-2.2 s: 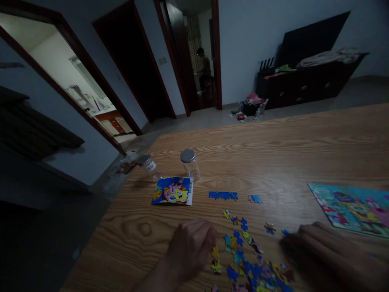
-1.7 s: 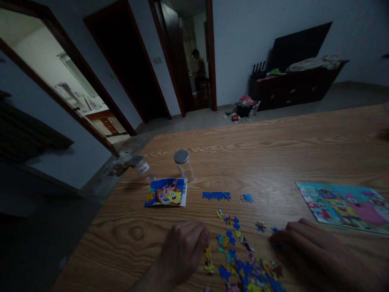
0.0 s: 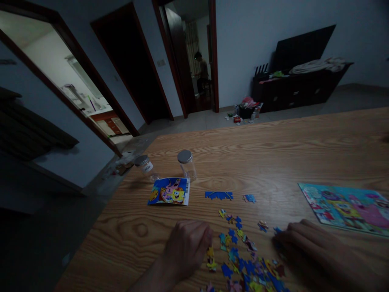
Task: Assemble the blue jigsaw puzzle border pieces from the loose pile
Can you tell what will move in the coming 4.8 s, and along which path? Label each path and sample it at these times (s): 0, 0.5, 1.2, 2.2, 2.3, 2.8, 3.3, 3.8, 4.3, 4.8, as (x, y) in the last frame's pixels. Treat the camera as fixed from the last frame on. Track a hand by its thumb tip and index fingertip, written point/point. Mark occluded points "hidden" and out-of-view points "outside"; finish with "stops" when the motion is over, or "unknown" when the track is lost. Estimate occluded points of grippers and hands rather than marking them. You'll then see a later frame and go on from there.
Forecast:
left hand: (209, 229)/(206, 246) (210, 230)/(207, 247) (210, 229)/(206, 247) (210, 230)/(207, 247) (210, 230)/(207, 247) (210, 230)/(207, 248) (198, 212)/(202, 240) (201, 214)/(204, 242) (203, 217)/(205, 244) (203, 218)/(205, 244)
right hand: (286, 246)/(282, 246) (284, 248)/(283, 252) (284, 249)/(284, 252) (282, 248)/(285, 254) (282, 247)/(284, 253) (283, 248)/(285, 256) stops

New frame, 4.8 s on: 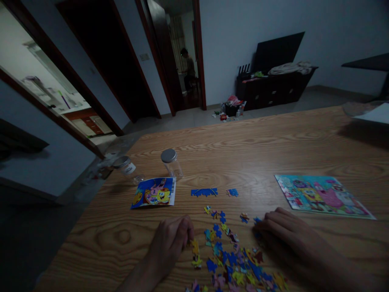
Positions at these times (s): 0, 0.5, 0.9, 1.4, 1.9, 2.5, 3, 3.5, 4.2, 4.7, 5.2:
right hand: (262, 234)/(265, 243) (262, 235)/(263, 242) (273, 228)/(264, 229) (282, 222)/(267, 213) (267, 221)/(257, 216) (266, 222)/(258, 219) (272, 240)/(258, 235) (270, 240)/(258, 238) (269, 259)/(252, 247) (266, 279)/(250, 258) (268, 278)/(250, 271)

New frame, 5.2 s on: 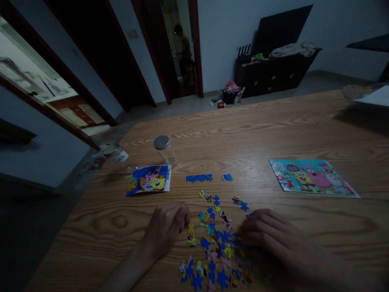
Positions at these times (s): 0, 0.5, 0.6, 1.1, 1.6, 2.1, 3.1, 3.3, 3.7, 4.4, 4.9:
right hand: (258, 252)/(242, 246) (252, 237)/(238, 229) (253, 233)/(240, 227) (258, 218)/(247, 210) (256, 217)/(246, 201) (255, 221)/(244, 206) (255, 231)/(238, 216) (263, 221)/(245, 210) (267, 210)/(253, 208) (269, 215)/(263, 218) (259, 239)/(261, 234)

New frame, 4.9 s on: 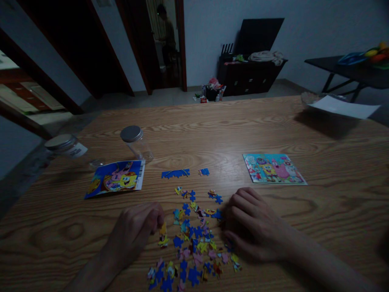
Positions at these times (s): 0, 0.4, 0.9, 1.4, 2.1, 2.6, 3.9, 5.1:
right hand: (229, 231)/(231, 225) (227, 230)/(227, 230) (228, 235)/(228, 233) (223, 230)/(221, 231) (223, 229)/(223, 232) (225, 227)/(222, 230) (229, 223)/(220, 223) (233, 220)/(226, 223)

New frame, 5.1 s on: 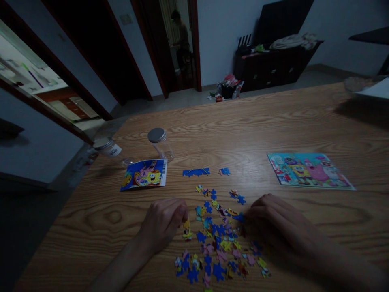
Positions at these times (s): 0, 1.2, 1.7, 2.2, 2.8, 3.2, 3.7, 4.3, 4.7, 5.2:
blue and white patterned puzzle piece: (178, 262) (178, 262) (178, 262) (178, 262) (178, 262) (178, 262) (178, 264) (178, 258) (183, 218) (186, 221)
left hand: (183, 204)/(182, 222) (183, 204)/(183, 222) (183, 204)/(183, 222) (183, 204)/(183, 222) (183, 202)/(183, 222) (173, 262)/(182, 252) (171, 262)/(175, 261) (171, 262)/(176, 255) (190, 223)/(194, 217) (192, 233)/(191, 213)
right hand: (259, 221)/(251, 224) (266, 202)/(257, 206) (265, 203)/(256, 205) (264, 203)/(254, 205) (263, 205)/(254, 206) (261, 204)/(252, 206) (262, 203)/(252, 204) (257, 209)/(251, 209) stops

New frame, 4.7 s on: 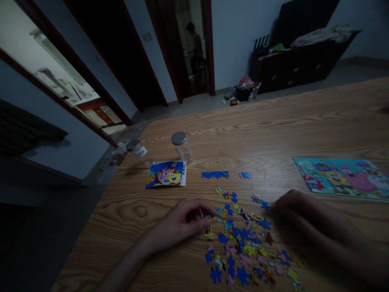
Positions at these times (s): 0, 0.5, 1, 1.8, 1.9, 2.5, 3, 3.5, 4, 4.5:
blue and white patterned puzzle piece: (205, 217) (209, 220) (211, 222) (211, 208) (212, 200) (236, 173) (233, 175) (232, 176) stops
left hand: (213, 222)/(217, 218) (216, 232)/(213, 213) (217, 234)/(216, 215) (211, 211)/(217, 199) (212, 202)/(219, 192) (234, 177)/(239, 169) (232, 178)/(236, 170) (231, 177)/(233, 172) stops
right hand: (285, 213)/(276, 215) (286, 212)/(275, 214) (285, 215)/(275, 216) (285, 198)/(277, 203) (281, 194)/(273, 197) (246, 174)/(242, 173) (242, 174)/(239, 172) (241, 174)/(238, 173) (240, 175)/(238, 174) (241, 181)/(234, 180)

